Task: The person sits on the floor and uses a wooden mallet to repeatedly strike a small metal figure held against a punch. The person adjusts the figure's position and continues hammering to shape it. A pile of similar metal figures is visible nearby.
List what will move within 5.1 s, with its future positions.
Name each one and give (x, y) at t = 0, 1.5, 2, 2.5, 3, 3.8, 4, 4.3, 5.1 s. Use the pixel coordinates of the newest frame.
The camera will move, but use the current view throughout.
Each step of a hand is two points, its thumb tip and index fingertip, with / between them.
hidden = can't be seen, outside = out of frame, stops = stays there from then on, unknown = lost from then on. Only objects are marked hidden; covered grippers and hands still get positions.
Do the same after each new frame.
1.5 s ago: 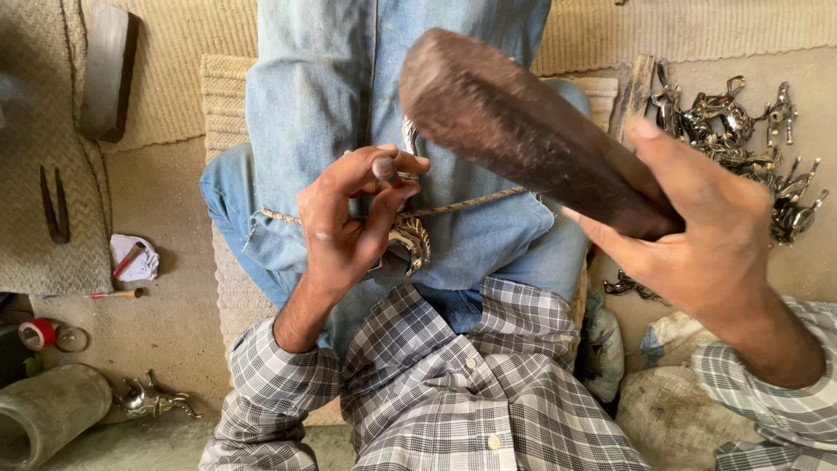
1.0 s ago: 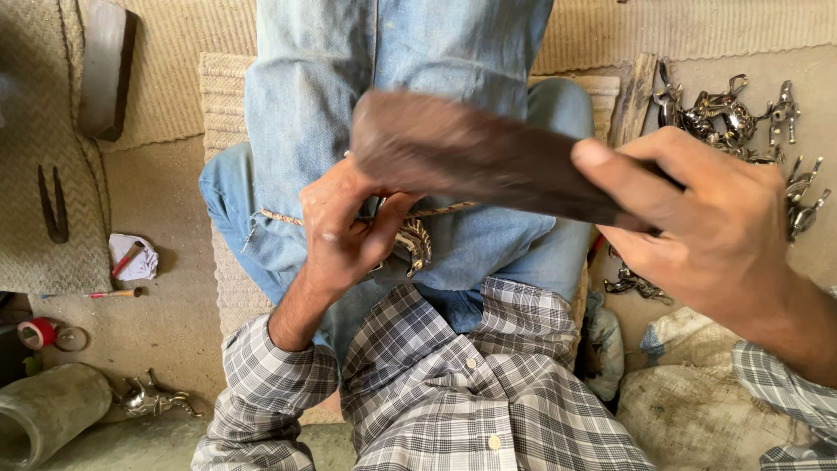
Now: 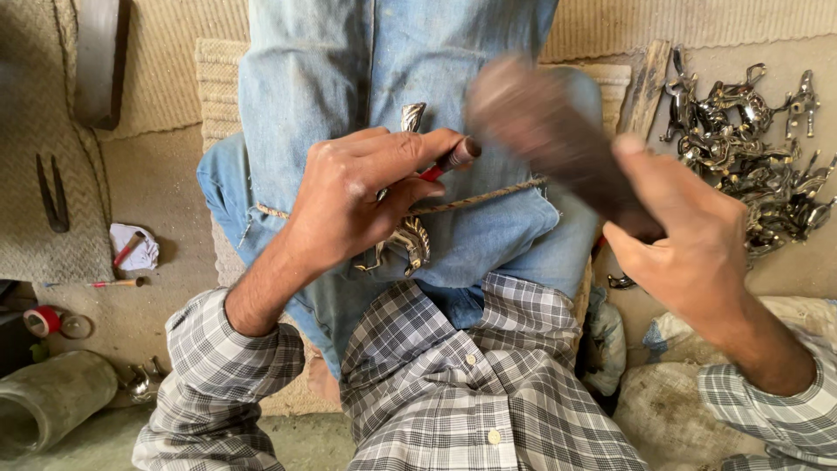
dark wooden mallet: (565, 148) (611, 156) (545, 134) (526, 123) (484, 118) (721, 227) (722, 216) (761, 273) (685, 77)
metal punch with red band: (438, 167) (405, 165) (414, 165) (395, 181) (377, 194) (445, 142) (472, 161) (477, 178) (443, 146)
left hand: (433, 186)/(455, 139) (420, 181)/(414, 107) (427, 184)/(420, 115) (409, 184)/(371, 132) (406, 203)/(359, 178) (443, 172)/(454, 103) (469, 189)/(515, 129) (465, 205)/(524, 156) (449, 164)/(457, 102)
right hand: (605, 214)/(624, 135) (585, 224)/(654, 150) (640, 192)/(606, 113) (645, 167)/(572, 77) (625, 156)/(533, 92) (597, 248)/(670, 203) (605, 270)/(667, 225) (651, 279)/(777, 251) (664, 188)/(702, 92)

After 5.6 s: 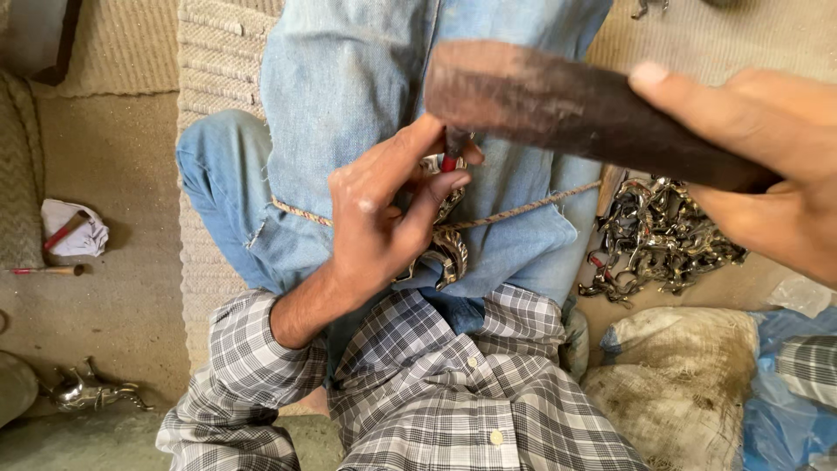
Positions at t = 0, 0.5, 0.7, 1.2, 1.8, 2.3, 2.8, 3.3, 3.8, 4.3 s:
dark wooden mallet: (588, 115) (582, 91) (649, 86) (785, 233) (627, 221) (638, 266) (727, 288) (639, 197) (793, 257) (645, 189)
metal punch with red band: (450, 160) (436, 160) (435, 154) (489, 171) (518, 202) (514, 221) (516, 223) (492, 188) (485, 196) (481, 169)
left hand: (457, 171)/(446, 113) (451, 168)/(429, 115) (463, 160)/(444, 99) (492, 191)/(523, 141) (504, 216)/(568, 185) (500, 235)/(568, 213) (499, 226)/(562, 206) (487, 200)/(527, 155) (478, 206)/(508, 174) (485, 190)/(502, 128)
right hand: (695, 169)/(710, 48) (699, 173)/(654, 78) (693, 177)/(738, 60) (683, 253)/(771, 231) (620, 261)/(706, 233) (634, 270)/(687, 265) (640, 266)/(740, 282) (669, 254)/(732, 211) (705, 253)/(736, 245) (657, 243)/(713, 204)

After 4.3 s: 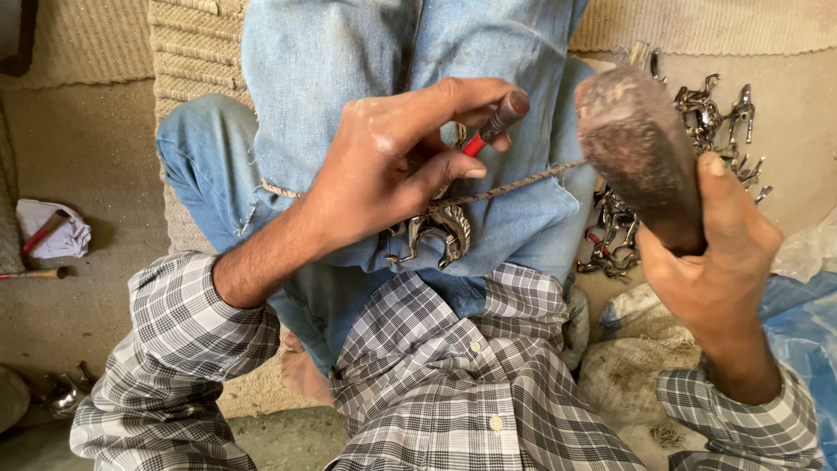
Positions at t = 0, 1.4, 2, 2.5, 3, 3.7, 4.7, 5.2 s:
dark wooden mallet: (643, 157) (601, 230) (657, 243) (606, 166) (575, 127) (658, 113) (584, 142) (601, 99)
metal punch with red band: (479, 141) (505, 203) (475, 130) (416, 166) (422, 180) (451, 187) (436, 171) (435, 177)
left hand: (483, 164)/(499, 95) (488, 216)/(561, 188) (477, 146)/(519, 76) (429, 176)/(413, 117) (429, 190)/(427, 145) (437, 204)/(475, 156) (445, 196)/(457, 129) (441, 192)/(455, 143)
right hand: (655, 213)/(715, 167) (593, 257)/(618, 246) (592, 263)/(679, 231) (603, 211)/(665, 167) (656, 189)/(646, 117) (640, 211)/(671, 151) (625, 193)/(665, 130) (621, 186)/(662, 88)

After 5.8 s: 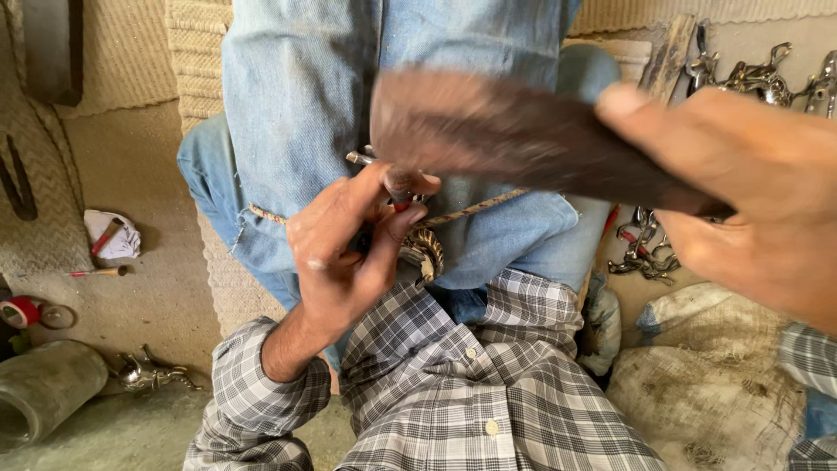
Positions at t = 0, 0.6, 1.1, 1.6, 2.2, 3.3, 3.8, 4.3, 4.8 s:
dark wooden mallet: (536, 141) (584, 153) (442, 123) (419, 123) (434, 145) (755, 205) (617, 200) (624, 216) (667, 197)
metal punch with red band: (400, 200) (370, 192) (388, 265) (401, 229) (365, 243) (434, 188) (475, 207) (455, 180) (468, 196)
shiny metal horse figure: (417, 226) (417, 226) (417, 226) (409, 208) (404, 211) (414, 236) stops
left hand: (416, 202)/(409, 165) (384, 209)/(358, 172) (380, 281)/(390, 245) (390, 241)/(390, 209) (359, 250)/(363, 215) (425, 194)/(456, 149) (451, 222)/(509, 176) (454, 194)/(492, 152) (460, 214)/(509, 166)
right hand: (672, 201)/(590, 121) (589, 234)/(621, 154) (459, 243)/(463, 155) (435, 244)/(456, 139) (439, 246)/(464, 161) (619, 266)/(780, 220) (583, 259)/(645, 208) (566, 267)/(634, 220) (605, 251)/(675, 209)

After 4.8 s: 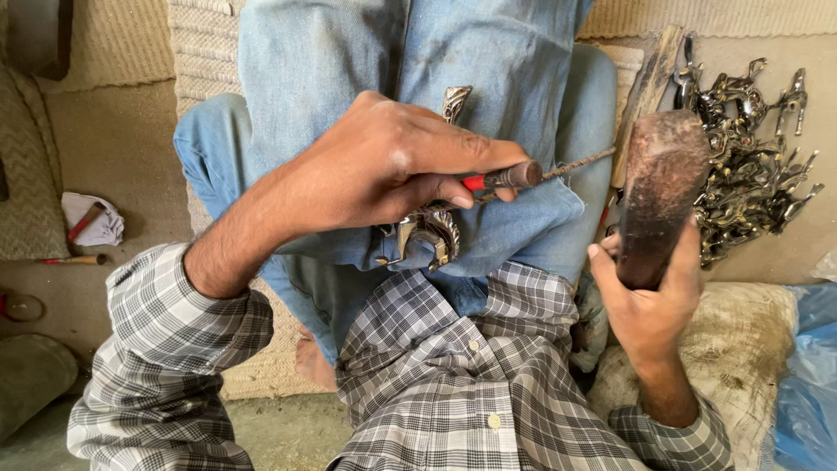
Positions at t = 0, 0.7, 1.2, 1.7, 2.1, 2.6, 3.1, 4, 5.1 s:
dark wooden mallet: (658, 196) (656, 183) (683, 148) (759, 221) (605, 191) (665, 240) (623, 189) (641, 55) (459, 132)
metal punch with red band: (483, 182) (483, 182) (480, 173) (479, 174) (488, 191) (490, 219) (465, 180) (417, 169) (410, 231)
shiny metal horse figure: (425, 213) (425, 213) (425, 213) (425, 213) (425, 213) (425, 213) (425, 213) (425, 213) (429, 182)
left hand: (473, 201)/(526, 152) (474, 197)/(518, 146) (472, 189)/(512, 128) (472, 190)/(516, 129) (479, 208)/(523, 161) (433, 214)/(533, 199) (466, 202)/(498, 134) (428, 183)/(418, 127) (396, 237)/(400, 221)
right hand: (598, 248)/(666, 208) (634, 236)/(688, 194) (655, 226)/(745, 176) (667, 233)/(828, 196) (617, 246)/(680, 181) (616, 263)/(680, 238) (622, 234)/(685, 194) (652, 149)/outside (447, 234)/(491, 164)

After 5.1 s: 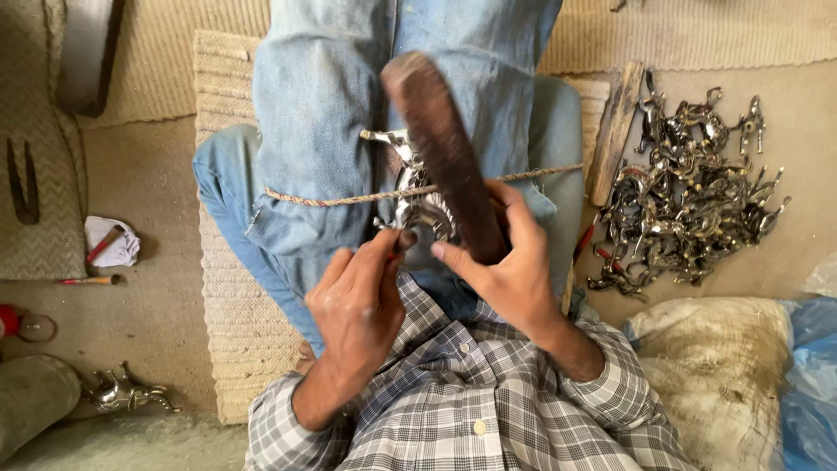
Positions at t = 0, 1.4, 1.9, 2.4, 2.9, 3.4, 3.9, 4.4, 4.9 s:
dark wooden mallet: (445, 154) (470, 61) (538, 95) (658, 182) (746, 252) (651, 167) (599, 127) (568, 126) (710, 83)
metal punch with red band: (402, 243) (334, 110) (380, 170) (450, 157) (470, 173) (470, 180) (445, 164) (424, 160) (442, 164)
thin twisted rope: (416, 191) (418, 153) (423, 134) (325, 162) stops
left hand: (390, 251)/(392, 233) (322, 134)/(331, 98) (372, 170)/(380, 128) (453, 182)/(472, 109) (464, 193)/(506, 136) (453, 195)/(495, 139) (448, 184)/(460, 113) (435, 177)/(428, 114) (447, 186)/(444, 119)
right hand: (437, 247)/(475, 183) (477, 151)/(501, 96) (505, 166)/(541, 117) (571, 247)/(608, 206) (695, 273)/(830, 221) (656, 221)/(691, 171) (653, 202)/(656, 106) (627, 183)/(614, 86) (664, 170)/(682, 134)

